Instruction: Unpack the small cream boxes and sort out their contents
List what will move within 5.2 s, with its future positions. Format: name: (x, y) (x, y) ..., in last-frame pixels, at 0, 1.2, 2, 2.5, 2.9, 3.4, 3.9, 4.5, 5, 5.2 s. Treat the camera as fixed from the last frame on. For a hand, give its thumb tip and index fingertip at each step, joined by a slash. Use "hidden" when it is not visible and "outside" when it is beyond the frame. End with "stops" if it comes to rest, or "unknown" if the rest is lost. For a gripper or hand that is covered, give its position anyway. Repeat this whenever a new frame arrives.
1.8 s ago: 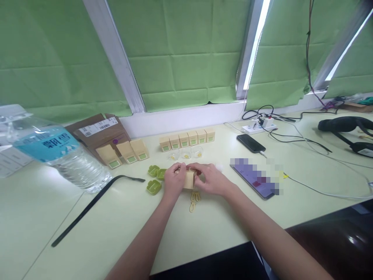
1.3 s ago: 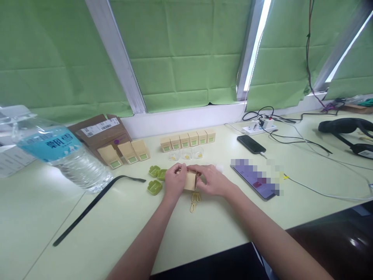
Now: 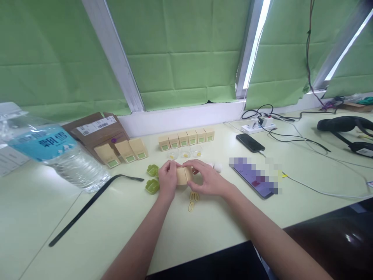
small cream box with green label: (183, 176) (183, 171) (188, 170) (188, 166) (190, 168) (191, 173) (190, 171) (192, 167) (191, 165) (188, 167)
green plastic lid: hidden hidden hidden hidden hidden hidden (195, 168) (195, 166) (195, 165) (198, 160)
left hand: (176, 164)/(179, 169) (173, 159)/(178, 165) (182, 162)/(182, 155) (192, 169)/(191, 158) (191, 167)/(191, 159) (191, 169)/(193, 164) (196, 173)/(192, 165) (195, 173)/(198, 165) (197, 173)/(188, 158) (197, 173)/(184, 152)
right hand: (191, 184)/(181, 167) (194, 166)/(193, 155) (195, 163)/(196, 153) (195, 164)/(192, 158) (198, 161)/(190, 157) (197, 162)/(194, 163) (200, 164)/(191, 165) (197, 167)/(195, 170) (198, 159)/(195, 160) (203, 156)/(200, 155)

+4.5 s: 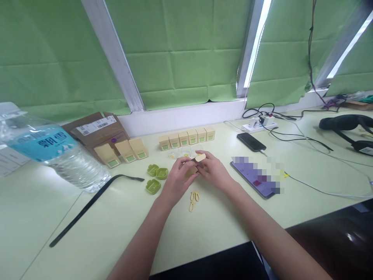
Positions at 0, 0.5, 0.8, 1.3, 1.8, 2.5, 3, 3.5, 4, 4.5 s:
small cream box with green label: (192, 167) (191, 165) (188, 166) (182, 164) (179, 168) (161, 142) (150, 146) (153, 142) stops
green plastic lid: (195, 166) (196, 164) (198, 160) (204, 164) (195, 177) (198, 170) stops
small clear plastic container: hidden hidden hidden (203, 172) (200, 186) (201, 179) stops
left hand: (196, 173)/(198, 164) (197, 172)/(188, 158) (198, 173)/(184, 151) (188, 163)/(173, 155) (168, 157)/(171, 148) (160, 143)/(143, 131) (153, 147)/(149, 142) (151, 141)/(150, 140) (148, 140)/(147, 133) (142, 141)/(141, 140)
right hand: (197, 167)/(196, 170) (198, 159)/(195, 160) (204, 155)/(200, 155) (211, 155)/(207, 155) (196, 168)/(186, 162) (202, 161)/(195, 157) (201, 161)/(194, 160) (202, 161)/(195, 164) stops

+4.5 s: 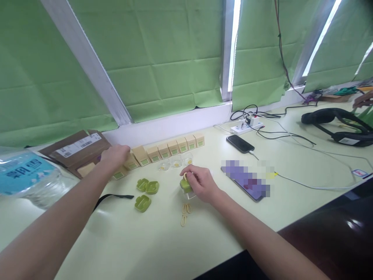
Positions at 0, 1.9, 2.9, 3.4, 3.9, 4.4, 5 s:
small cream box with green label: (86, 170) (96, 177) (108, 170) (104, 168) stops
green plastic lid: (185, 184) (185, 186) (184, 184) (188, 169) (183, 174) stops
small clear plastic container: (189, 193) (189, 195) (188, 194) (183, 175) (177, 180) (172, 178) (177, 181)
left hand: (130, 157)/(129, 156) (102, 165)/(99, 166) (123, 155)/(121, 143) (188, 175)/(187, 165) (190, 181)/(181, 171) (185, 180)/(173, 167) (187, 181)/(182, 168)
right hand: (188, 174)/(182, 178) (187, 175)/(181, 180) (186, 175)/(180, 178) (192, 165)/(191, 170) (189, 166)/(185, 168) (184, 171)/(183, 170) (186, 170)/(184, 172)

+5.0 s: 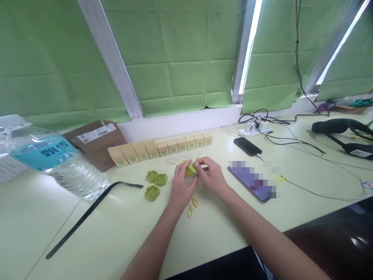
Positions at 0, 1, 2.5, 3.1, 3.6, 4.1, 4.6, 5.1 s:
green plastic lid: (192, 169) (197, 166) (200, 166) (198, 167) (196, 168) (193, 169) (193, 167) (190, 164)
small clear plastic container: (187, 174) (187, 175) (157, 162) (167, 160) stops
left hand: (196, 175)/(193, 162) (190, 174)/(190, 169) (163, 161)/(158, 164) (170, 163)/(169, 158) (188, 155)/(187, 151) (198, 175)/(192, 163) (189, 173)/(190, 162) (188, 170)/(187, 159)
right hand: (196, 165)/(194, 166) (202, 161)/(198, 162) (203, 158)/(199, 161) (201, 159)/(197, 163) (198, 162)/(195, 164) (198, 162)/(194, 164) (191, 172)/(189, 162) (192, 169)/(190, 161)

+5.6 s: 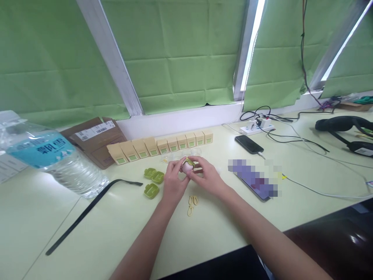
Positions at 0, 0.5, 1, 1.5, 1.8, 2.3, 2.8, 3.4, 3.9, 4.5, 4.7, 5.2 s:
green plastic lid: (189, 163) (195, 162) (192, 165) (185, 165) (186, 167) (187, 165) (192, 169) (199, 173) (198, 173) (198, 176) (198, 176) (192, 172)
small pale pink roll: (187, 167) (194, 166) (194, 169) (190, 165) (192, 166) (192, 167) (193, 171) stops
left hand: (189, 171)/(187, 158) (190, 171)/(190, 159) (191, 169)/(192, 163) (190, 170)/(187, 159) (193, 171)/(190, 160) (188, 166)/(187, 163) (188, 168)/(191, 166) (190, 170)/(193, 167) (188, 169)/(192, 167) (190, 172)/(194, 169) (189, 172)/(195, 169) (188, 167)/(192, 166)
right hand: (188, 173)/(187, 159) (196, 168)/(193, 155) (195, 173)/(190, 158) (193, 170)/(192, 163) (194, 171)/(194, 165) (190, 172)/(187, 162) (191, 173)/(186, 165) (193, 174)/(188, 169) (191, 175)/(187, 169) (194, 176)/(192, 174) (194, 176)/(192, 174) (191, 174)/(190, 169)

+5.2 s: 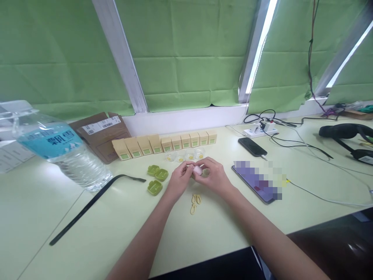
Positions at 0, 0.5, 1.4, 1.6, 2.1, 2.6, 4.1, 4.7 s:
green plastic lid: (196, 170) (190, 166) (191, 172) (192, 171) (192, 172) (192, 173) (195, 161) (195, 161)
small pale pink roll: (198, 170) (197, 166) (219, 151) (218, 156) (216, 163) hidden hidden hidden
right hand: (196, 172)/(195, 167) (196, 168)/(193, 164) (217, 152)/(216, 148) (218, 156)/(215, 149) (217, 162)/(212, 159) (214, 161)/(208, 158) (197, 167)/(195, 166) (198, 167)/(197, 165)

